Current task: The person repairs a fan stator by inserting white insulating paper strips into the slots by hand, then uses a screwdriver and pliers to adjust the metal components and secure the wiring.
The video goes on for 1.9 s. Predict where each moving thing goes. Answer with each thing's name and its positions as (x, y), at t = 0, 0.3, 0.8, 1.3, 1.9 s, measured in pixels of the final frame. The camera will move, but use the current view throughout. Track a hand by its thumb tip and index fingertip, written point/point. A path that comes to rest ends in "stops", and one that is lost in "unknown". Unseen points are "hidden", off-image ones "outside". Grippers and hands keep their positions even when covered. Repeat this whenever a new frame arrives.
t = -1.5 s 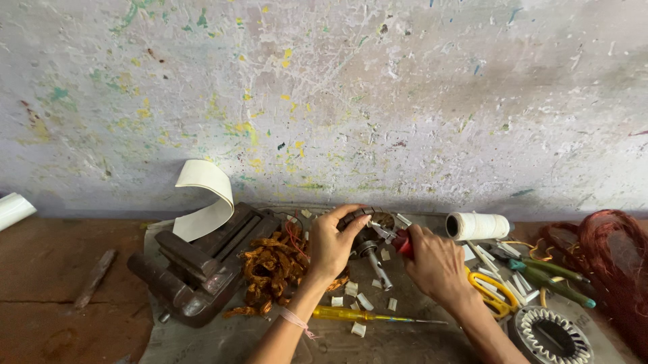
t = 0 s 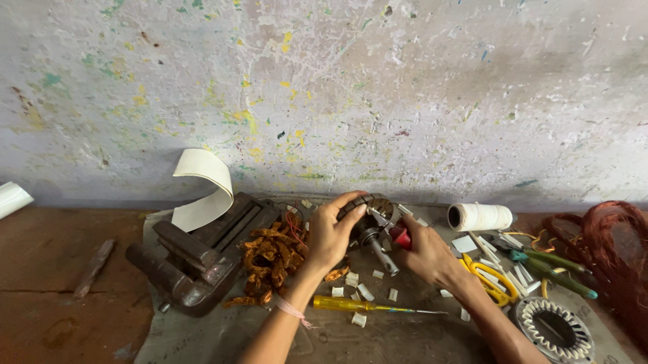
round metal fan stator with shaft: (369, 222) (365, 225) (356, 215) (364, 218) (353, 213)
red-handled pliers: (397, 233) (404, 226) (424, 246) (435, 223) (438, 220)
left hand: (363, 206)/(364, 193) (368, 214)/(369, 200) (354, 204)/(359, 193) (359, 206)/(356, 200) (337, 196)/(336, 190)
right hand: (400, 248)/(397, 234) (409, 224)/(417, 217) (425, 269)/(422, 247) (438, 228)/(440, 218) (449, 222)/(444, 207)

